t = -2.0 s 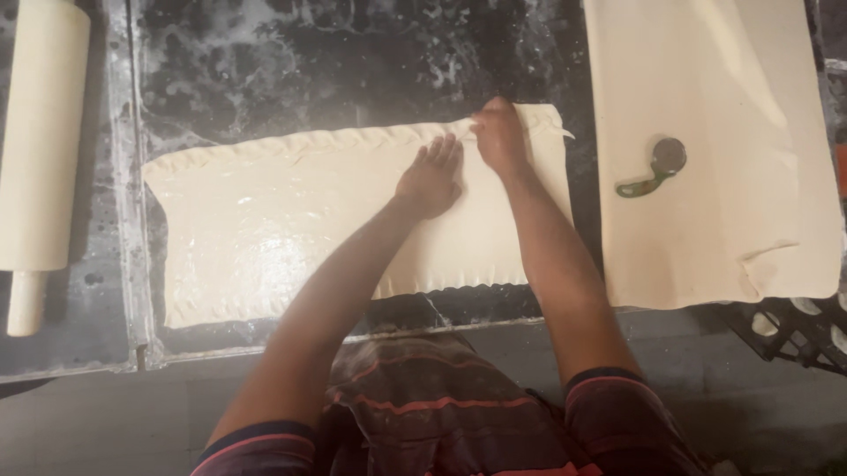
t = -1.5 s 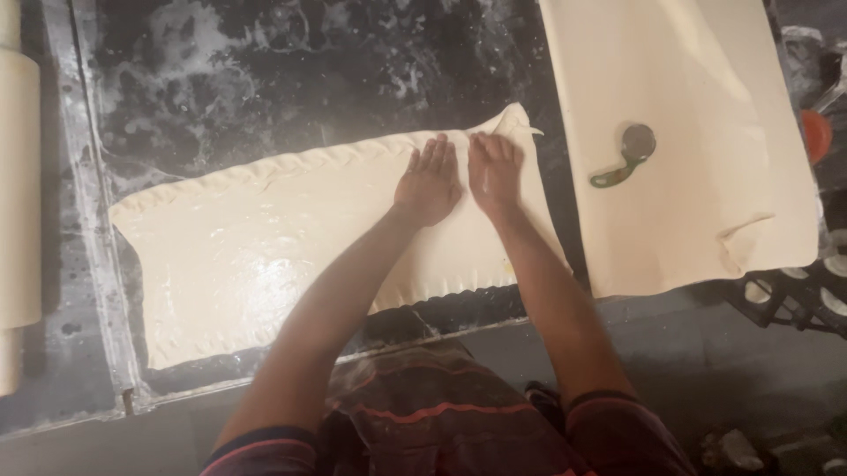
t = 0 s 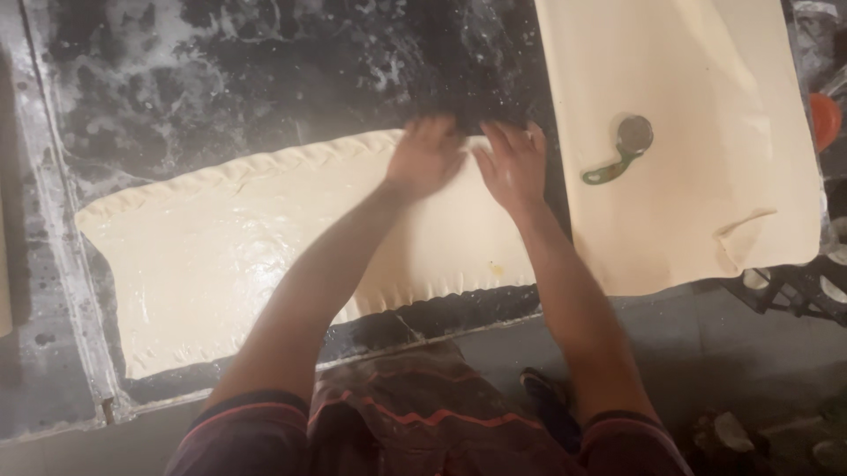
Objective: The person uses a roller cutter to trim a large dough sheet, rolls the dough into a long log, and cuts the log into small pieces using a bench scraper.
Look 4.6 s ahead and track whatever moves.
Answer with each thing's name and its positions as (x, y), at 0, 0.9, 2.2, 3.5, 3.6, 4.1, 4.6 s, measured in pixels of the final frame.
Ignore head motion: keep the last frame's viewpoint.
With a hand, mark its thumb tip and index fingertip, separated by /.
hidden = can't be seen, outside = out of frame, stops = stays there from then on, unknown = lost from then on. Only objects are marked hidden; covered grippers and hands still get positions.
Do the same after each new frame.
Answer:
pale dough sheet / log: (318, 231) (319, 258) (331, 240) (340, 226) (342, 225) (353, 239) (353, 234)
left hand: (457, 155)/(457, 130) (384, 171)/(369, 113) (289, 197)/(288, 159) (174, 214)/(156, 176) (159, 213)/(167, 184) (207, 229)/(194, 203) (211, 225)/(210, 200)
right hand: (477, 153)/(486, 128) (429, 202)/(450, 162) (312, 204)/(302, 161) (227, 174)/(201, 161) (235, 202)/(213, 176) (291, 200)/(270, 164) (344, 186)/(339, 150)

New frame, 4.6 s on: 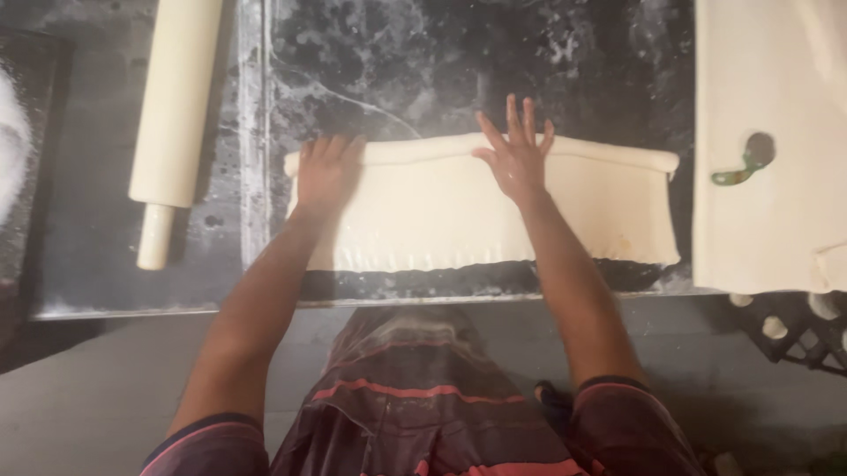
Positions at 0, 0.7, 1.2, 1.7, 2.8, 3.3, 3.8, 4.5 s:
pale dough sheet / log: (476, 201) (461, 201) (459, 204) (459, 207) (442, 214) (433, 215) (463, 216) (465, 257)
left hand: (355, 161)/(361, 138) (393, 182)/(393, 154) (383, 192)/(386, 159) (386, 203)/(376, 154) (338, 229)/(340, 188) (326, 215)/(335, 177) (443, 235)/(452, 186) (477, 276)/(491, 240)
right hand: (478, 155)/(483, 122) (524, 180)/(522, 146) (578, 168)/(586, 134) (499, 192)/(508, 142) (451, 224)/(452, 188) (441, 216)/(436, 180) (545, 226)/(562, 179) (586, 279)/(608, 244)

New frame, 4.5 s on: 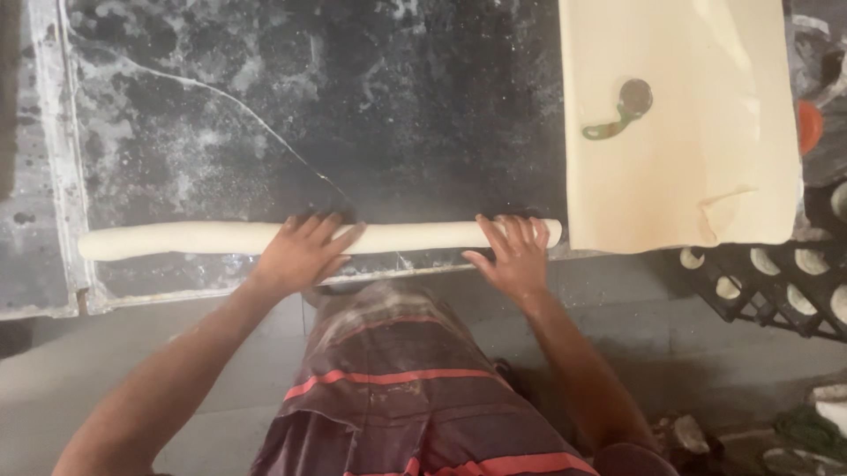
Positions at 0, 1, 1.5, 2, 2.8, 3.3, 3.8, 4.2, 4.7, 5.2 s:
pale dough sheet / log: (324, 238) (347, 215) (318, 212) (330, 221) (340, 205) (330, 205) (290, 209) (305, 203) (306, 207) (321, 210)
red-handled bench scraper: hidden hidden outside outside (175, 220) (185, 205) (189, 200) (195, 221) (213, 207) (212, 207)
small dough scrap: hidden hidden hidden hidden hidden (192, 239) (150, 132) stops
left hand: (349, 258)/(361, 220) (392, 250)/(392, 195) (142, 273)/(103, 276) (131, 257)/(126, 245) (192, 238)/(194, 228) (190, 241)/(190, 232) (158, 206)/(155, 176) (184, 242)/(188, 219) (186, 241)/(185, 220) (198, 231)/(204, 205)
right hand: (467, 253)/(484, 216) (459, 194)/(459, 153) outside outside (179, 227)/(190, 193) (178, 227)/(193, 195) (193, 208)/(204, 186) (198, 225)/(211, 208) (209, 224)/(225, 198) (212, 214)/(229, 194)

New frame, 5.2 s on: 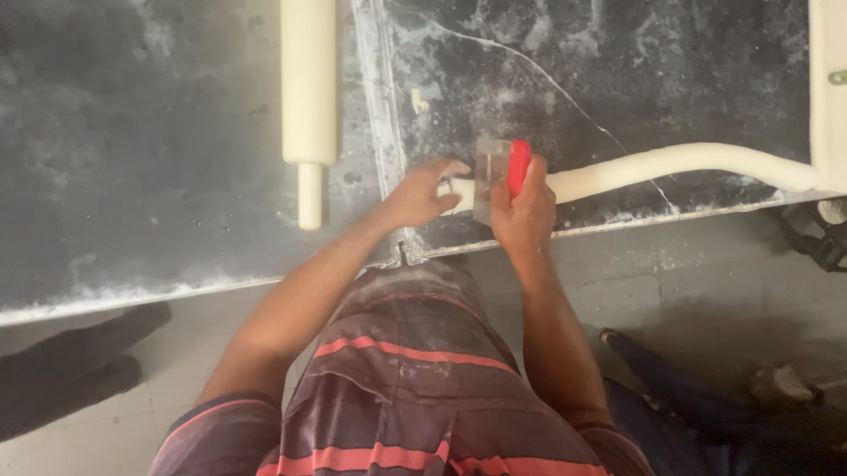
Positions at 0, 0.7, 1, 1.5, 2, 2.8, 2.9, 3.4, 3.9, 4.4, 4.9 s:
pale dough sheet / log: (633, 168) (647, 163) (649, 166) (657, 170) (662, 166) (662, 177) (658, 178) (662, 174) (667, 181) (667, 173) (668, 184)
red-handled bench scraper: (502, 172) (491, 137) (530, 166) (524, 183) (552, 162) (529, 168) (527, 151) (559, 183) (527, 158) (568, 179) (551, 150)
left hand: (457, 198)/(462, 173) (463, 197)/(458, 180) (478, 196)/(485, 169) (483, 199)/(481, 181) (483, 193)/(490, 169) (508, 197)/(501, 176) (503, 197)/(495, 177) (514, 199)/(518, 177) (516, 198)/(507, 180) (526, 196)/(527, 171) (521, 203)/(513, 182)
right hand: (500, 178)/(521, 158) (489, 157)/(503, 131) (527, 177)/(549, 153) (521, 191)/(542, 168) (547, 177)/(570, 152) (526, 183)/(541, 162) (526, 165)/(541, 146) (558, 188)/(579, 175) (532, 166)/(547, 150) (567, 184)/(591, 167) (548, 168)/(562, 152)

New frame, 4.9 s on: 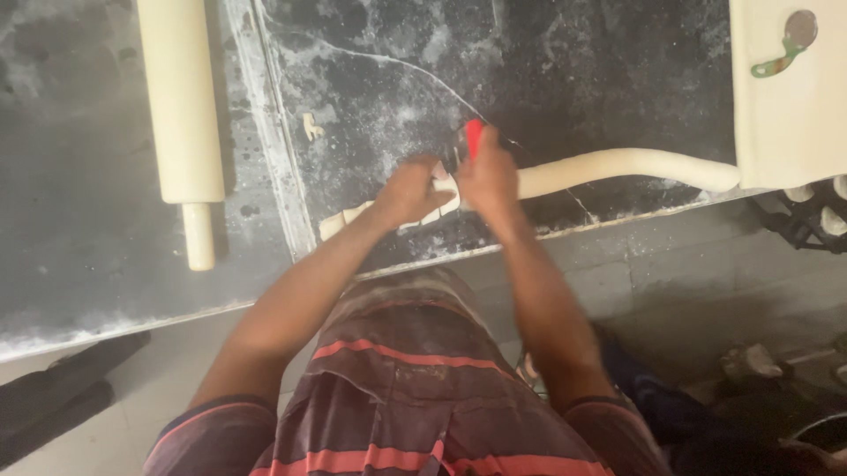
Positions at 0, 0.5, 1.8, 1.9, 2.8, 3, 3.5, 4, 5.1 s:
pale dough sheet / log: (582, 167) (580, 162) (585, 172) (584, 174) (588, 177) (587, 177) (591, 179) (594, 170) (604, 174)
red-handled bench scraper: (470, 143) (492, 170) (504, 177) (502, 178) (514, 177) (512, 182) (499, 157) (525, 176) (550, 170)
left hand: (448, 199)/(439, 179) (462, 194)/(459, 176) (468, 198)/(465, 177) (469, 197)/(464, 177) (478, 200)/(476, 180) (477, 203)/(473, 182) (475, 201)/(469, 183) (490, 194)/(488, 174) (505, 198)/(503, 176)
right hand: (470, 162)/(481, 144) (491, 178)/(509, 152) (502, 183)/(520, 160) (500, 183)/(518, 159) (514, 182)/(529, 160) (511, 185)/(527, 162) (501, 160)/(515, 147) (525, 179)/(541, 156) (549, 174)/(567, 152)

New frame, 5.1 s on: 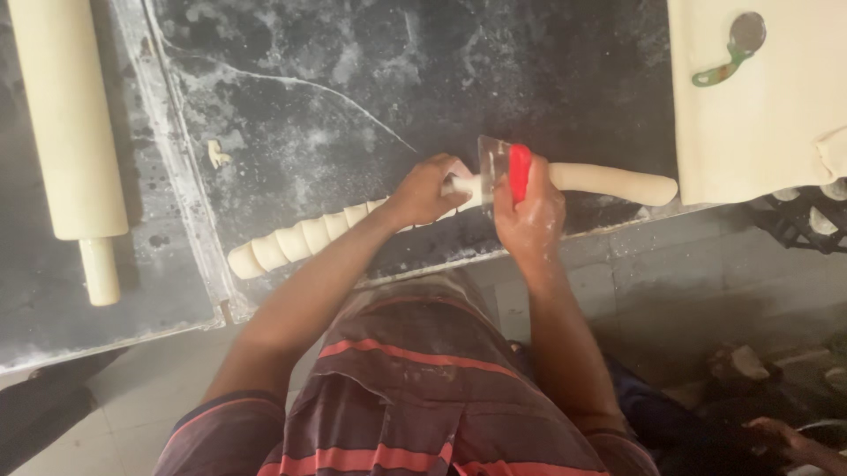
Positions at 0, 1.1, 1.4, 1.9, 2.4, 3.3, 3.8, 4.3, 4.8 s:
pale dough sheet / log: (566, 176) (572, 183) (558, 184) (552, 177) (561, 185) (574, 188) (577, 191) (579, 199) (594, 199)
red-handled bench scraper: (503, 172) (512, 172) (494, 173) (484, 161) (523, 162) (515, 164) (525, 172) (517, 159) (542, 179)
left hand: (466, 198)/(465, 176) (464, 196)/(471, 160) (458, 192)/(457, 168) (462, 192)/(458, 169) (474, 192)/(477, 163) (467, 188)/(471, 165) (486, 191)/(485, 168) (482, 194)/(480, 171) (502, 196)/(502, 173)
right hand: (502, 176)/(520, 154) (511, 176)/(526, 155) (493, 177)/(510, 152) (484, 177)/(499, 152) (521, 168)/(537, 150) (516, 176)/(532, 153) (524, 178)/(542, 153) (524, 163)/(538, 142) (543, 184)/(562, 164)

